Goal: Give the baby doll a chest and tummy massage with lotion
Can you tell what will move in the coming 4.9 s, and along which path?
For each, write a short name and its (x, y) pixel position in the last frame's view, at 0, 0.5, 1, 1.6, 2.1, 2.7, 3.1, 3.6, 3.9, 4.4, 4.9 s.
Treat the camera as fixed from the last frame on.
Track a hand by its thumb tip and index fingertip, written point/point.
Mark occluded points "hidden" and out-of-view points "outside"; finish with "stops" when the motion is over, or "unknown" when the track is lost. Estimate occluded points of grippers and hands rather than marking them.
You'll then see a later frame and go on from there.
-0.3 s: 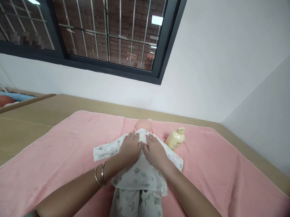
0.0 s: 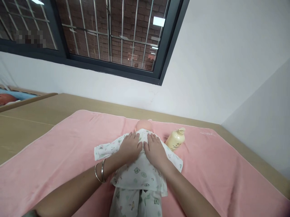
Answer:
left hand: (140, 141)/(140, 137) (141, 144)/(138, 136) (138, 138)/(138, 133) (139, 139)/(139, 134) (139, 135)/(138, 136) (139, 139)/(140, 137) (141, 146)/(141, 137) (139, 139)/(139, 134) stops

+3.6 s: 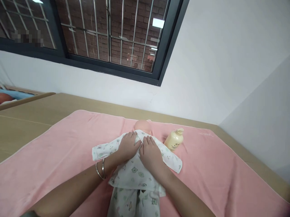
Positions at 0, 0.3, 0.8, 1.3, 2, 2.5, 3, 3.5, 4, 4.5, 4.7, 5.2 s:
left hand: (137, 139)/(138, 135) (138, 139)/(138, 133) (138, 139)/(138, 134) (138, 139)/(138, 134) (139, 144)/(140, 139) (136, 138)/(137, 141) (139, 143)/(140, 140) (136, 138)/(137, 134) (133, 137)/(136, 134) (134, 137)/(136, 134) (135, 137)/(137, 133) (160, 126)/(167, 130)
right hand: (142, 144)/(143, 136) (143, 141)/(144, 133) (143, 141)/(144, 133) (143, 140)/(144, 133) (146, 143)/(147, 140) (142, 147)/(144, 139) (144, 140)/(146, 134) (143, 140)/(143, 134) (141, 145)/(137, 136) (141, 144)/(139, 135) (140, 145)/(138, 136) (179, 130)/(177, 125)

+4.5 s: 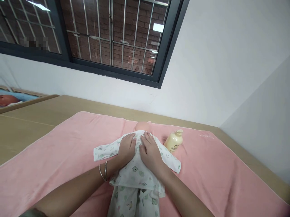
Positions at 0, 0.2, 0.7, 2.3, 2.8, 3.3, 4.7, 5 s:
left hand: (134, 138)/(137, 135) (135, 137)/(137, 134) (160, 127)/(167, 131) (146, 127)/(158, 127) unknown
right hand: (141, 145)/(140, 136) (141, 146)/(139, 137) (178, 131)/(176, 126) (151, 132)/(152, 122) (118, 167)/(112, 159) (132, 168)/(134, 146) (133, 166)/(130, 147) (134, 167)/(131, 148)

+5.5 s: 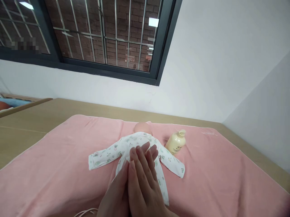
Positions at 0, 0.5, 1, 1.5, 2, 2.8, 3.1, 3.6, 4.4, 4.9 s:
left hand: (128, 157)/(147, 147) (128, 160)/(145, 147) (129, 162)/(146, 148) (125, 159)/(143, 147) (142, 152)/(144, 138) (135, 135)/(137, 133) (135, 137)/(137, 134) (136, 138)/(138, 135) (135, 140)/(138, 136) (136, 141)/(138, 136)
right hand: (128, 184)/(123, 162) (127, 184)/(121, 163) (126, 186)/(120, 165) (123, 186)/(123, 166) (142, 169)/(150, 146) (140, 147)/(141, 136) (141, 143)/(143, 134) (139, 145)/(138, 136) (140, 144)/(140, 134) (140, 144)/(140, 135)

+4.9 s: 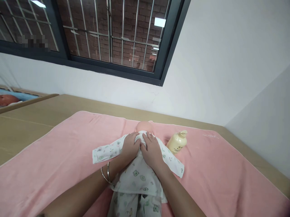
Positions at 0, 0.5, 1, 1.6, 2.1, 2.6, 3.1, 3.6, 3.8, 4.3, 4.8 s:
left hand: (138, 139)/(141, 135) (138, 138)/(141, 134) (138, 140)/(141, 139) (141, 144)/(140, 136) (139, 142)/(139, 138) (138, 139)/(138, 141) (140, 145)/(139, 139) (139, 141)/(138, 138) (140, 145)/(138, 137) (140, 144)/(140, 141) (138, 141)/(139, 141)
right hand: (142, 142)/(143, 133) (142, 142)/(143, 133) (145, 140)/(149, 133) (146, 139)/(149, 133) (145, 142)/(146, 136) (143, 149)/(144, 139) (146, 142)/(147, 135) (144, 147)/(142, 139) (147, 141)/(149, 135) (147, 143)/(146, 140) (144, 147)/(142, 142)

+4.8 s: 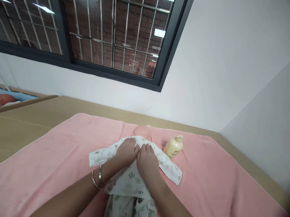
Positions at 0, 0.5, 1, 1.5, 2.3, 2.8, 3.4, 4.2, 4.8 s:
right hand: (142, 151)/(140, 146) (144, 146)/(145, 140) stops

